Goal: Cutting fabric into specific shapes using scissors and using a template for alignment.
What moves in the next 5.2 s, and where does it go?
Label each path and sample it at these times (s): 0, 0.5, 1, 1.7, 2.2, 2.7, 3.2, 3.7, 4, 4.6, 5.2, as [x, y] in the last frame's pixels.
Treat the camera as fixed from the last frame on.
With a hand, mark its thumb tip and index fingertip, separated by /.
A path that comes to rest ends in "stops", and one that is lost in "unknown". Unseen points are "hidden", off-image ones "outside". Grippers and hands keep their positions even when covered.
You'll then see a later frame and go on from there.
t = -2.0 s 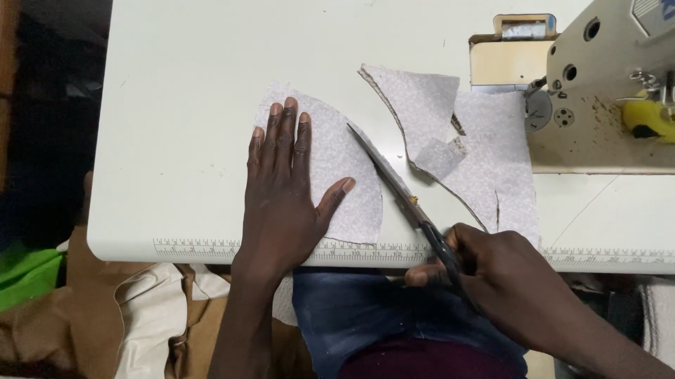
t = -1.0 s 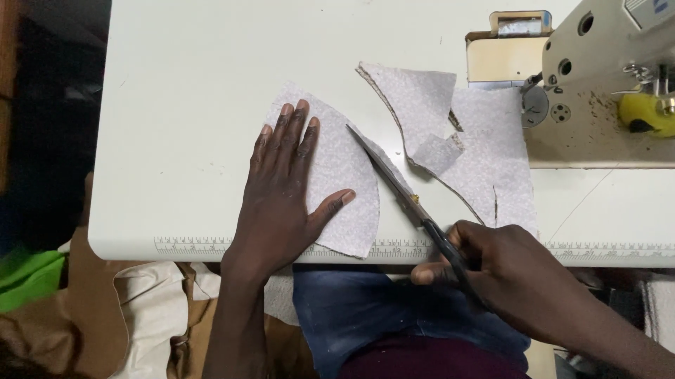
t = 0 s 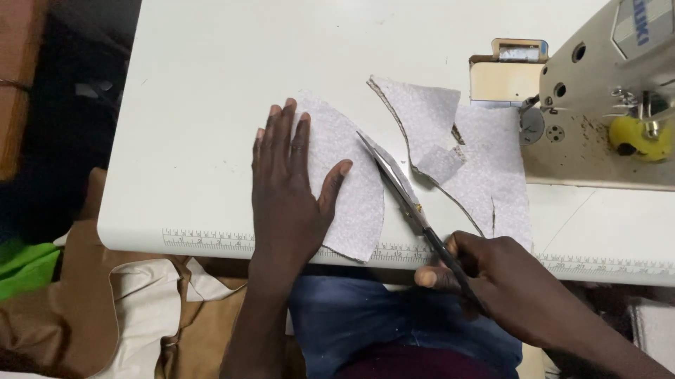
black-handled scissors: [416, 217] [411, 207] [414, 208] [418, 214] [413, 208] [416, 208] [411, 202] [409, 199] [411, 198] [403, 191] [403, 189]
white leaf-shaped fabric piece: [328, 177] [328, 181] [330, 181] [332, 191] stops
left hand: [347, 164]/[307, 113] [353, 176]/[318, 121] [355, 179]/[322, 123] [359, 190]/[332, 132] [362, 191]/[333, 132] stops
right hand: [417, 278]/[453, 288] [411, 272]/[437, 276] [414, 271]/[450, 272] [416, 274]/[457, 279] [412, 270]/[452, 273] [412, 262]/[456, 275] [404, 267]/[445, 266] [405, 259]/[451, 264] [406, 254]/[455, 266] [398, 251]/[442, 259] [401, 238]/[458, 251]

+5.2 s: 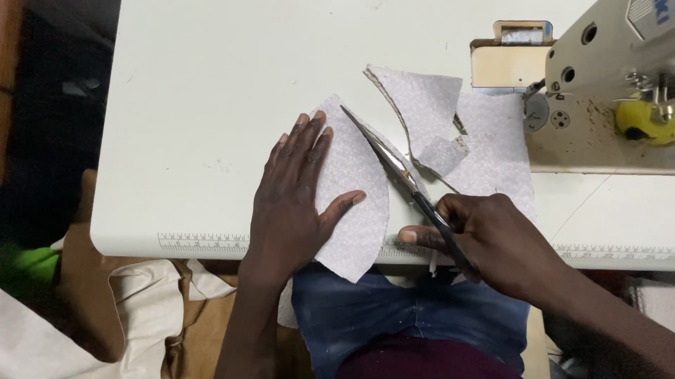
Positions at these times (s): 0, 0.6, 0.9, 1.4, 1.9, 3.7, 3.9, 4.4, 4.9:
black-handled scissors: [405, 183] [398, 175] [399, 175] [400, 176] [393, 163] [458, 210] [466, 204] [466, 213] [517, 225]
white leaf-shaped fabric piece: [335, 189] [336, 190] [336, 191] [335, 190] [337, 193] [321, 165] stops
left hand: [363, 192]/[331, 130] [363, 194]/[332, 129] [364, 194]/[333, 131] [364, 196]/[335, 131] [363, 195]/[334, 130] [532, 329]/[527, 311] [443, 246]/[445, 241] [420, 229]/[426, 228] outside
right hand: [404, 234]/[464, 246] [395, 236]/[441, 240] [395, 230]/[448, 241] [396, 233]/[439, 244] [391, 220]/[444, 222] [453, 273]/[496, 284] [460, 272]/[501, 280] [462, 284]/[502, 290] [518, 314]/[523, 301]

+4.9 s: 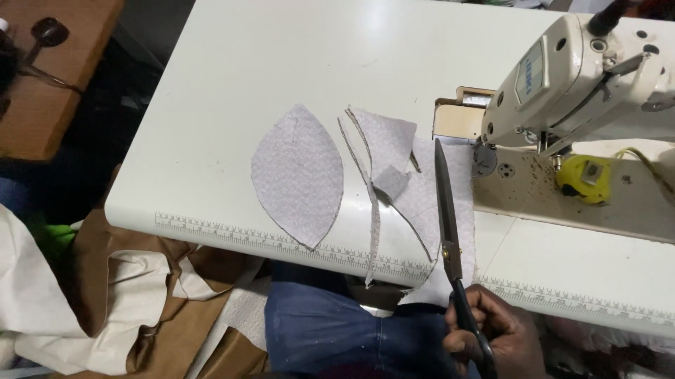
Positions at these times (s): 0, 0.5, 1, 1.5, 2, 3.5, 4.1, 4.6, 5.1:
black-handled scissors: [451, 253] [499, 265] [525, 279] [426, 269] [367, 286] [460, 264] [435, 242] [437, 219] [474, 230]
white leaf-shaped fabric piece: [298, 176] [298, 176] [298, 176] [298, 176] [298, 176] [298, 176] [298, 176] [314, 230] [273, 150]
bunch of white fabric scraps: [411, 184] [411, 184] [431, 227] [195, 328] [225, 361] stops
beige textured fabric square: [245, 314] [245, 314] [245, 314] [252, 311] [256, 310] [247, 65] [300, 195] stops
left hand: outside [438, 222]/[430, 160] [424, 232]/[427, 212] [188, 315]/[176, 305] [236, 305]/[228, 302] outside [312, 263]/[302, 209] [282, 251]/[303, 235] [187, 113]/[205, 90]
right hand: [439, 332]/[450, 324] [477, 354]/[482, 332] [504, 361]/[498, 350] [410, 347]/[430, 349] [367, 357]/[382, 356] [442, 314]/[458, 332] [424, 298]/[445, 310] [428, 279]/[448, 286] [456, 293]/[470, 300]

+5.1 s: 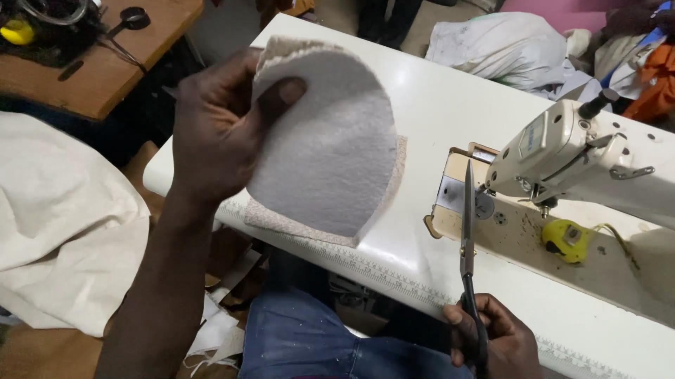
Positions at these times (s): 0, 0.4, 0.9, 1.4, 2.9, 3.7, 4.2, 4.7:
black-handled scissors: [467, 256] [460, 265] [455, 260] [450, 262] [398, 302] [380, 275] stops
white leaf-shaped fabric piece: [322, 142] [339, 174] [359, 184] [353, 183] [347, 161] stops
beige textured fabric square: [306, 230] [306, 230] [306, 230] [306, 230] [318, 167] [312, 153] [319, 152] [319, 153]
left hand: [300, 85]/[306, 76] [346, 133]/[348, 136] [368, 144]/[367, 149] [360, 155]/[352, 126] [381, 198]/[379, 158] [379, 192]/[368, 149] stops
right hand: [443, 309]/[454, 318] [439, 319]/[448, 326] [434, 311]/[442, 320] [432, 313]/[440, 324] [410, 349]/outside [359, 315]/[371, 342] [353, 313]/[361, 340] [352, 315]/[365, 342]

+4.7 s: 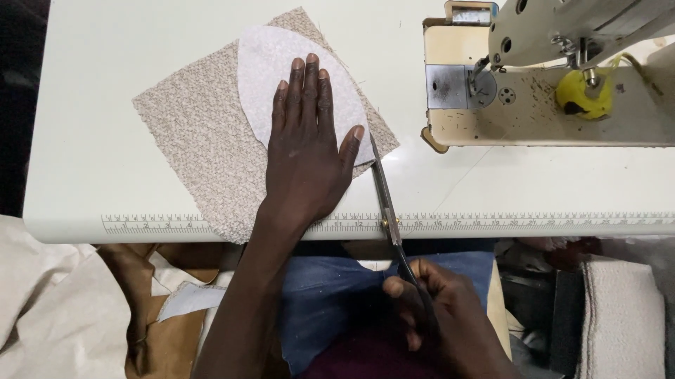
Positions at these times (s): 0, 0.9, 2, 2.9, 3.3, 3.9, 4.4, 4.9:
black-handled scissors: [392, 225] [388, 204] [397, 195] [398, 188] [401, 192] [400, 187] [398, 184] [404, 182]
white leaf-shaped fabric piece: [297, 93] [299, 95] [311, 104] [323, 113] [327, 116] [328, 121] [326, 120] [334, 126]
beige textured fabric square: [262, 123] [261, 120] [276, 121] [291, 121] [297, 124] [293, 127] [291, 126] [296, 129]
left hand: [359, 126]/[324, 68] [361, 130]/[325, 71] [369, 145]/[337, 82] [374, 157]/[353, 92] [375, 161]/[355, 95] [362, 128]/[329, 69] [363, 128]/[330, 68] [369, 138]/[343, 75]
right hand: [384, 281]/[410, 304] [378, 256]/[406, 277] [390, 250]/[425, 270] [397, 240]/[426, 259] [396, 243]/[433, 263] [400, 238]/[424, 259] [393, 236]/[426, 256] [403, 234]/[429, 256]

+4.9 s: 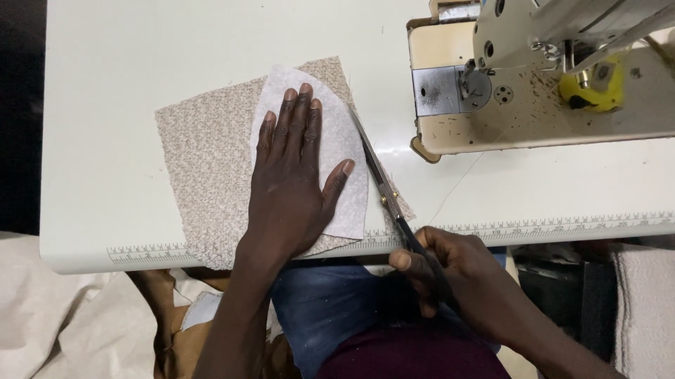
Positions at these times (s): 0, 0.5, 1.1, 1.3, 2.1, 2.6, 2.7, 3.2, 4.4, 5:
black-handled scissors: [390, 200] [394, 195] [397, 194] [394, 190] [396, 188] [391, 180] [391, 180] [392, 172] [400, 167] [397, 162]
white leaf-shaped fabric piece: [311, 151] [313, 152] [317, 154] [317, 153] [316, 154] [314, 154] [314, 155] [314, 159] [317, 168] [316, 172]
left hand: [349, 159]/[316, 98] [353, 164]/[322, 101] [356, 170]/[343, 108] [355, 169]/[342, 108] [355, 170]/[343, 108] [354, 172]/[342, 110] [355, 171]/[342, 110] [355, 176]/[342, 113] [354, 191]/[352, 126] [353, 195]/[352, 130]
right hand: [391, 255]/[419, 276] [391, 254]/[434, 261] [396, 250]/[433, 271] [391, 253]/[430, 264] [395, 252]/[431, 262] [386, 235]/[432, 254] [386, 233]/[436, 251] [390, 230]/[435, 246] [400, 223]/[463, 225] [399, 223]/[445, 228]

